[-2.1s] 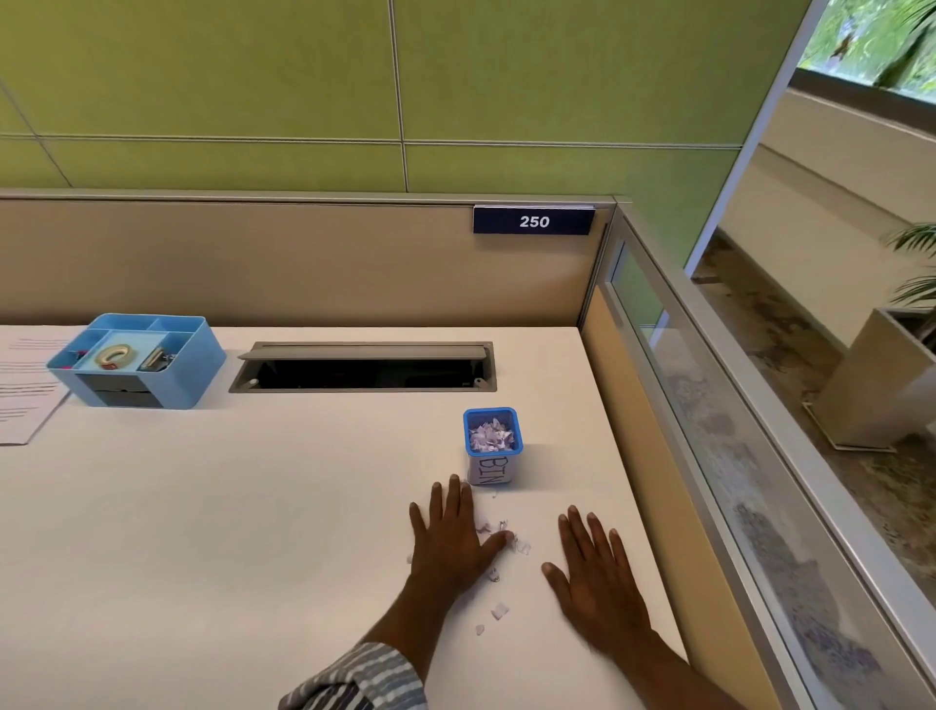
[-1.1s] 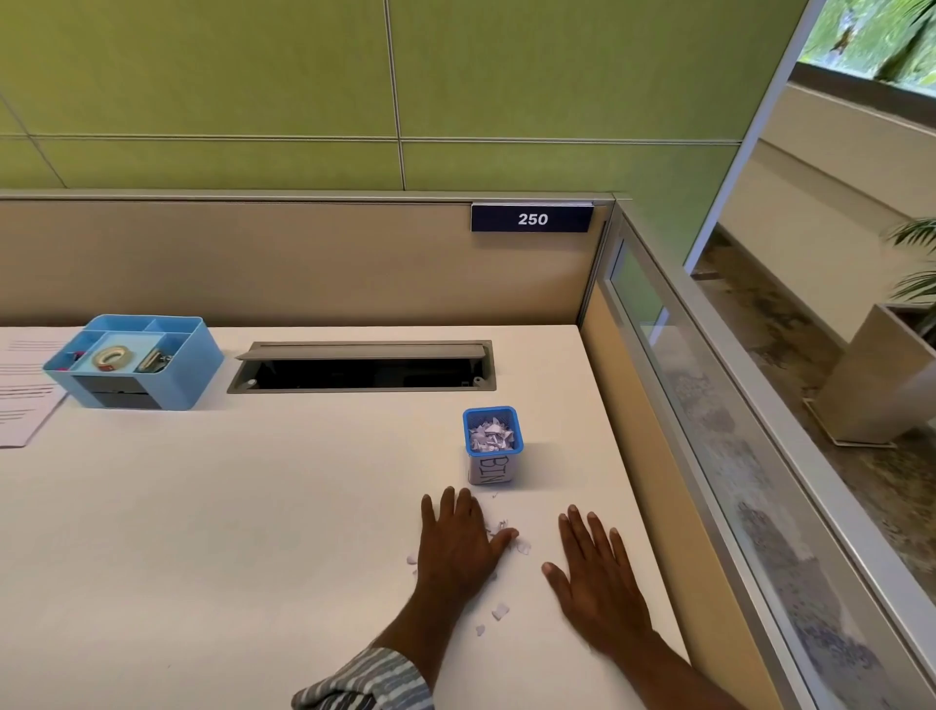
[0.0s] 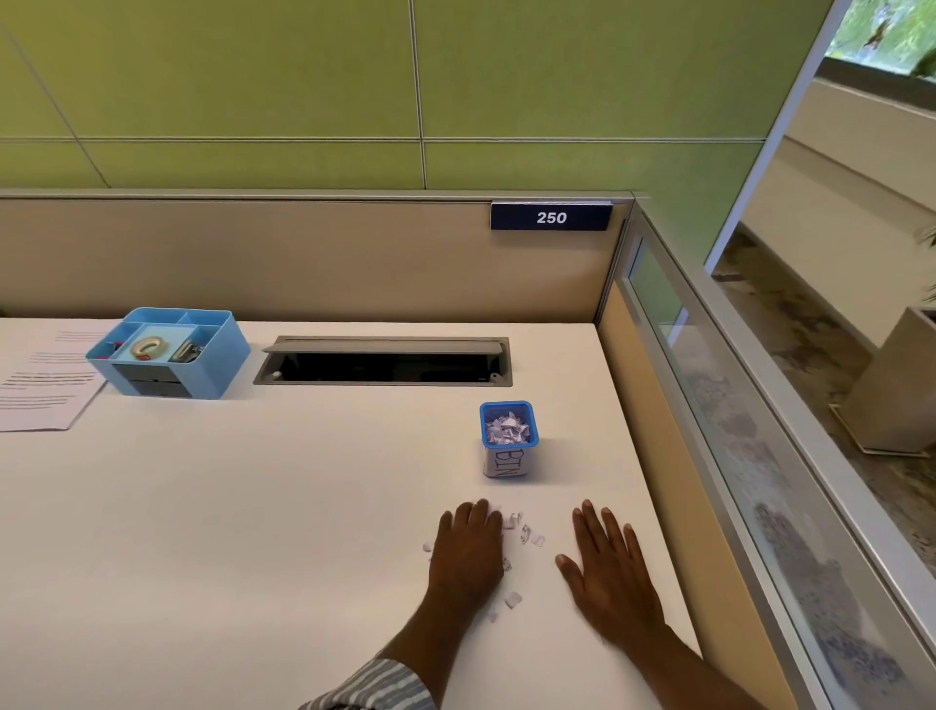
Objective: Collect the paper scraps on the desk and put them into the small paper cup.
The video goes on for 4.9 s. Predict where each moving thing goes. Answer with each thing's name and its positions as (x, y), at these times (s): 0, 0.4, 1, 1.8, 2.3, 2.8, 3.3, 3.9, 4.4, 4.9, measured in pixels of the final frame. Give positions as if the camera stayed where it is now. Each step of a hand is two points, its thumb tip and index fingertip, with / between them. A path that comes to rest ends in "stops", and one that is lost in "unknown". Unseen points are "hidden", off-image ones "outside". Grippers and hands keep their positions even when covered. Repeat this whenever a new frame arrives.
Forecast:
white paper scraps: (512, 536) (464, 537) (481, 531) (485, 540) (483, 538) (478, 515) (501, 540) (514, 420) (520, 425) hidden
left hand: (495, 536)/(495, 508) (544, 581)/(543, 531) (519, 574)/(482, 513) (495, 543)/(491, 532) (509, 562)/(463, 504) (495, 550)/(496, 529) (499, 532)/(494, 525) (507, 427)/(508, 409) (509, 420)/(517, 382) (423, 530)/(406, 491)

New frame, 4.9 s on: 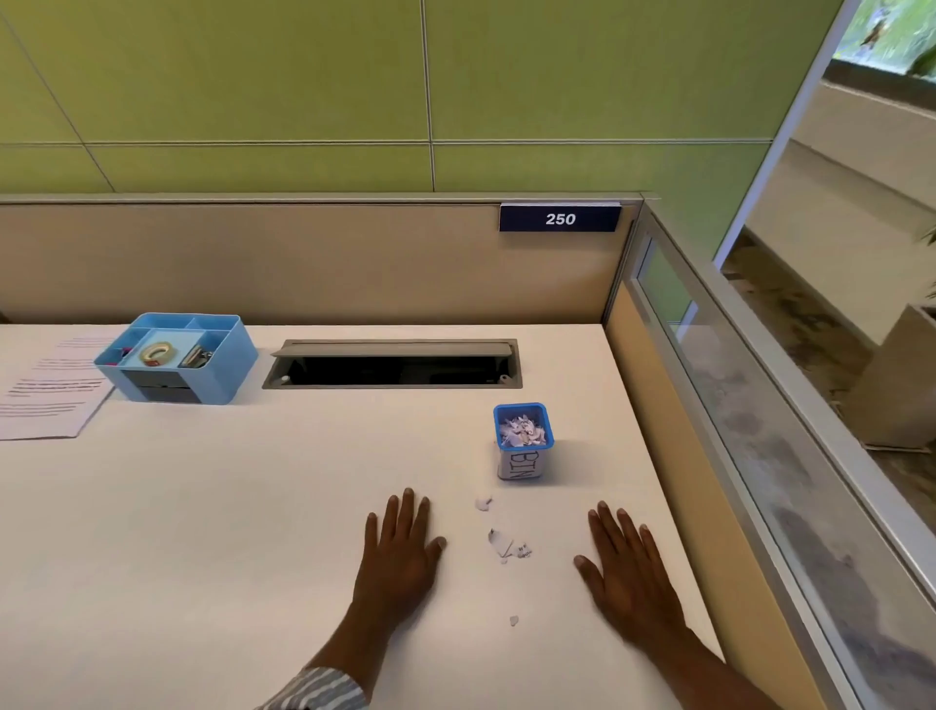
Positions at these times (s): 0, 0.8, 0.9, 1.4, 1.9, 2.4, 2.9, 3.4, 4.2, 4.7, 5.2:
small bunch of white paper scraps: (507, 546) (507, 546) (507, 546) (483, 536) (485, 541) (496, 555) (478, 550) (507, 540) (518, 425) hidden hidden
small white paper scrap: (513, 621) (513, 621) (513, 621) (513, 621) (513, 621) (513, 621) (513, 621) (513, 621) (513, 621) (513, 621) (512, 592)
left hand: (440, 534)/(420, 495) (448, 558)/(423, 497) (448, 558)/(423, 497) (446, 557)/(424, 498) (446, 557)/(424, 498) (445, 556)/(422, 498) (445, 555)/(423, 498) (445, 556)/(423, 498) (448, 549)/(422, 496) stops
right hand: (587, 556)/(596, 507) (532, 594)/(607, 608) (526, 595)/(589, 636) (464, 546)/(496, 517) (485, 545)/(477, 528) (504, 608)/(530, 552) (474, 550)/(485, 523) (509, 600)/(502, 579) (521, 421)/(521, 423) (556, 461)/(554, 446) (511, 573)/(504, 563)

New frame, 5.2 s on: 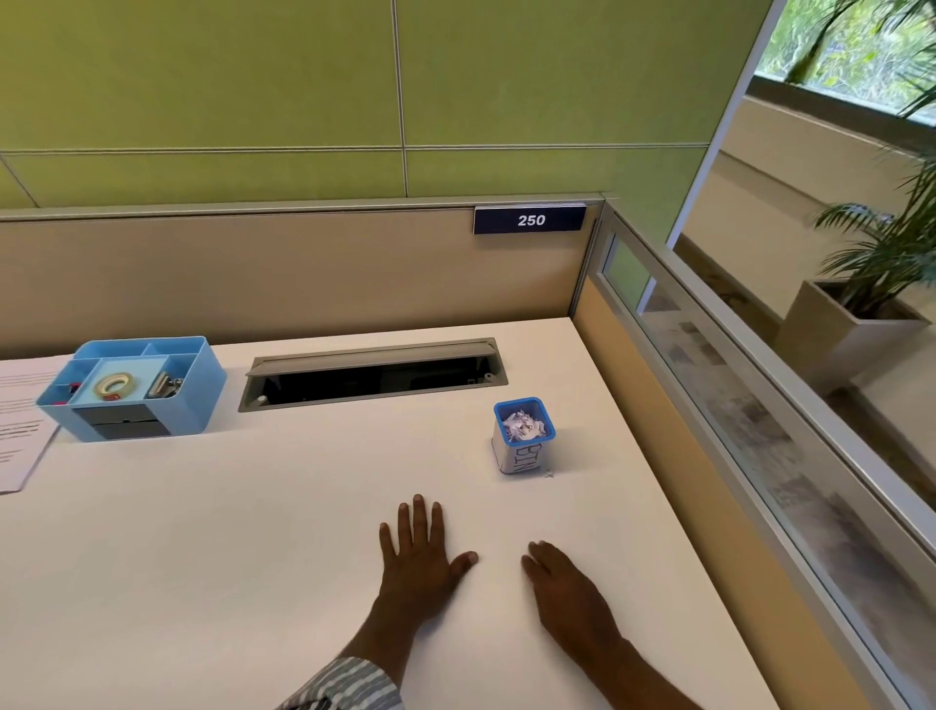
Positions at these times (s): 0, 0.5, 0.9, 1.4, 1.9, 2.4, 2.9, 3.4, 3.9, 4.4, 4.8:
small white paper scrap: (534, 560) (535, 554) (572, 486) (524, 414) hidden hidden hidden hidden hidden hidden hidden
left hand: (471, 549)/(432, 501) (471, 549)/(432, 501) (471, 549)/(432, 501) (471, 549)/(431, 500) (471, 549)/(431, 501) (471, 549)/(432, 501) (472, 549)/(432, 501) (471, 549)/(431, 499) (474, 551)/(435, 537) (472, 548)/(432, 497) (473, 550)/(431, 498)
right hand: (536, 561)/(523, 553) (558, 610)/(544, 590) (575, 495)/(565, 488) (535, 408)/(527, 411) (564, 547)/(566, 537) (564, 549)/(561, 552) (567, 552)/(569, 553) (559, 473)/(555, 470) (555, 487)/(551, 485) (552, 486)/(546, 482) (557, 494)/(551, 491)

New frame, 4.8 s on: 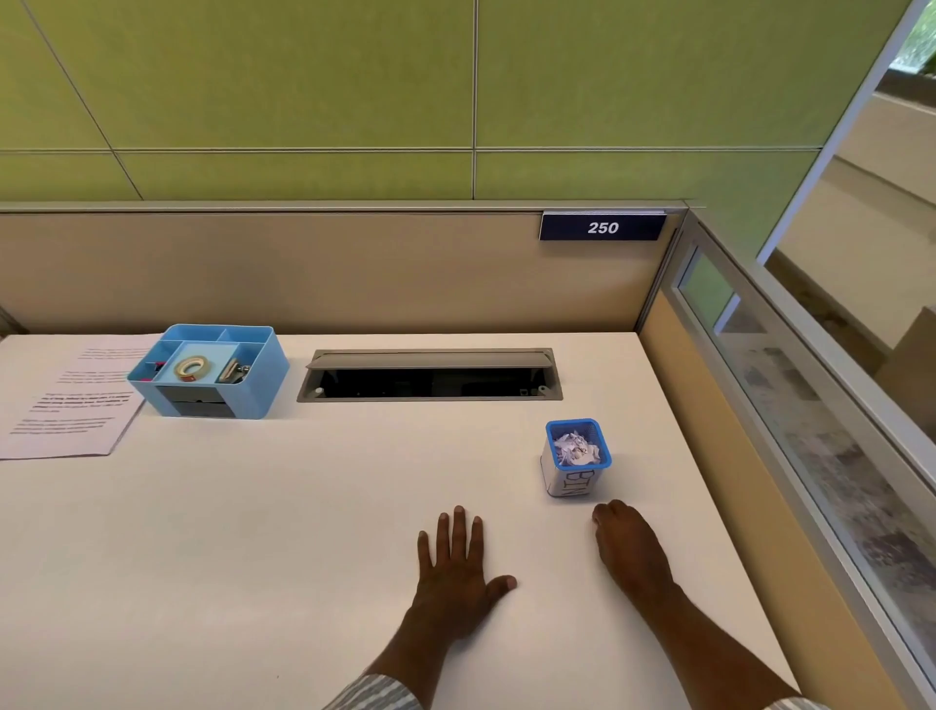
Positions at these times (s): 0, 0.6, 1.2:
tiny white paper scrap: (597, 512) (603, 426) (569, 430)
right hand: (607, 526)/(601, 521) (611, 427)/(600, 425) (588, 439)/(577, 424)

